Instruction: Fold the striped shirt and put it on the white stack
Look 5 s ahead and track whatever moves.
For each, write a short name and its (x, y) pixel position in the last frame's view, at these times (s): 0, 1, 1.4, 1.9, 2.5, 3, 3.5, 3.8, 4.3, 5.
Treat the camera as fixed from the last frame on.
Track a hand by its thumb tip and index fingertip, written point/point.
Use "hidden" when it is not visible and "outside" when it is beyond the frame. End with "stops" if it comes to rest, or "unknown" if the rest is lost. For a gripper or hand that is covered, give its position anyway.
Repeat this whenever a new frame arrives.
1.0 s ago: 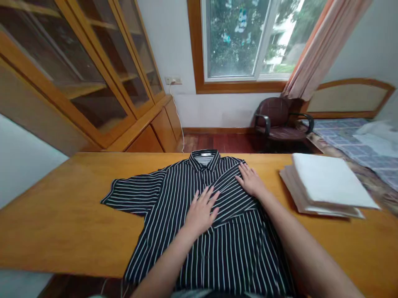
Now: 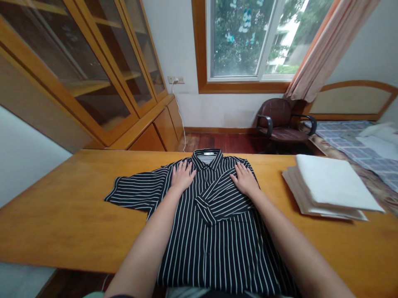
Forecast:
black and white striped shirt: (206, 221) (206, 221) (206, 221) (207, 219) (205, 218) (206, 212) (207, 213) (207, 212) (211, 213) (214, 214)
left hand: (196, 170)/(191, 163) (193, 170)/(194, 164) (213, 207)/(215, 192) (213, 207)/(214, 191) (209, 200)/(211, 187) (210, 191)/(211, 179) (210, 184)/(210, 173) (207, 182)/(209, 173) (183, 195)/(183, 184) (192, 200)/(190, 186)
right hand: (231, 174)/(235, 165) (220, 192)/(223, 179) (221, 191)/(224, 178) (252, 181)/(253, 171) (233, 204)/(232, 189) (236, 190)/(235, 178) (249, 177)/(242, 169) (250, 188)/(245, 178) (262, 197)/(259, 186) (261, 196)/(256, 183)

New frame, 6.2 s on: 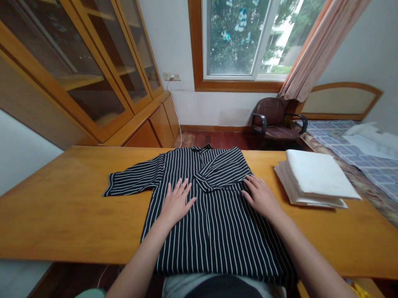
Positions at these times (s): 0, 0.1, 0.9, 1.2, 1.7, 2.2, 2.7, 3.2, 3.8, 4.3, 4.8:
right hand: (243, 192)/(241, 180) (238, 185)/(237, 175) (226, 189)/(228, 176) (228, 193)/(229, 180) (230, 190)/(231, 179) (234, 175)/(237, 166) (234, 169)/(238, 160) (234, 169)/(238, 161) (236, 169)/(236, 160) (233, 181)/(233, 172) (234, 180)/(233, 173)

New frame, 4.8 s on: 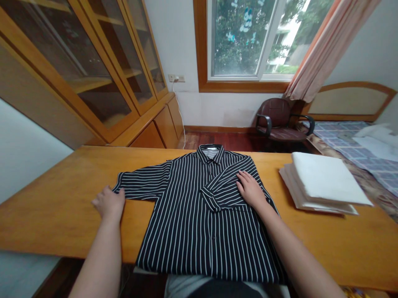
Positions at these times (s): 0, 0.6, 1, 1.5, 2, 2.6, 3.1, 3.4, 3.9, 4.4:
left hand: (122, 187)/(109, 188) (139, 169)/(129, 161) (195, 196)/(203, 190) (196, 205)/(203, 201) (194, 220)/(204, 213) (174, 203)/(181, 188) (159, 203)/(169, 190) (179, 192)/(186, 185) (191, 175)/(190, 166) (191, 175)/(189, 166)

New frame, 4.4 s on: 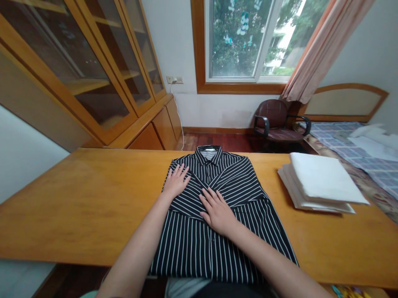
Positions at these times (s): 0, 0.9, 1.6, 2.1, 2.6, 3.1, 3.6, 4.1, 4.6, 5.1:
black and white striped shirt: (211, 215) (211, 215) (211, 215) (211, 215) (208, 215) (209, 215) (205, 216) (206, 216) (208, 214) (206, 209)
left hand: (190, 177)/(188, 167) (200, 174)/(199, 168) (202, 165)/(199, 159) (202, 165)/(198, 159) (196, 166)/(192, 160) (184, 169)/(179, 165) (171, 173)/(165, 170) (182, 171)/(184, 167) (188, 175)/(187, 166) (181, 174)/(176, 167)
right hand: (200, 214)/(199, 196) (226, 184)/(222, 176) (223, 161)/(226, 154) (224, 167)/(226, 161) (234, 207)/(237, 191) (230, 198)/(231, 184) (231, 194)/(228, 181) (239, 217)/(244, 199) (236, 200)/(237, 185) (231, 181)/(231, 170)

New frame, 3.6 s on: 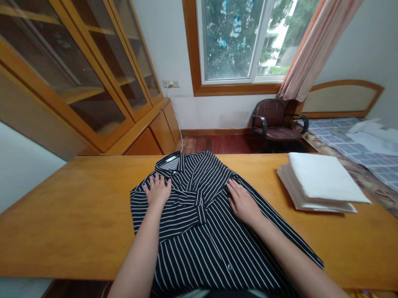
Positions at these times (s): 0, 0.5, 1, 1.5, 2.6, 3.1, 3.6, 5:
black and white striped shirt: (205, 221) (206, 221) (208, 218) (206, 214) (201, 212) (200, 212) (198, 214) (201, 218)
left hand: (169, 179)/(163, 176) (180, 176)/(182, 171) (187, 179)/(185, 170) (179, 179)/(175, 172) (173, 183)/(164, 179) (193, 181)/(191, 173) (191, 184)/(188, 174) (200, 172)/(196, 164)
right hand: (230, 198)/(227, 185) (239, 221)/(244, 202) (236, 203)/(237, 188) (231, 184)/(230, 173) (233, 178)/(232, 168) (222, 188)/(225, 177) (254, 185)/(257, 176) (248, 163)/(252, 157)

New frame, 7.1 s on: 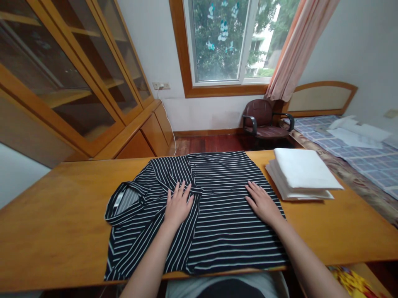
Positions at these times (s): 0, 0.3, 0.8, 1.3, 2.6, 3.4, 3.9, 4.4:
right hand: (246, 197)/(244, 186) (244, 187)/(244, 178) (240, 183)/(240, 175) (239, 176)/(240, 169) (227, 182)/(227, 171) (242, 191)/(239, 180) (238, 195)/(234, 185) (238, 196)/(233, 187)

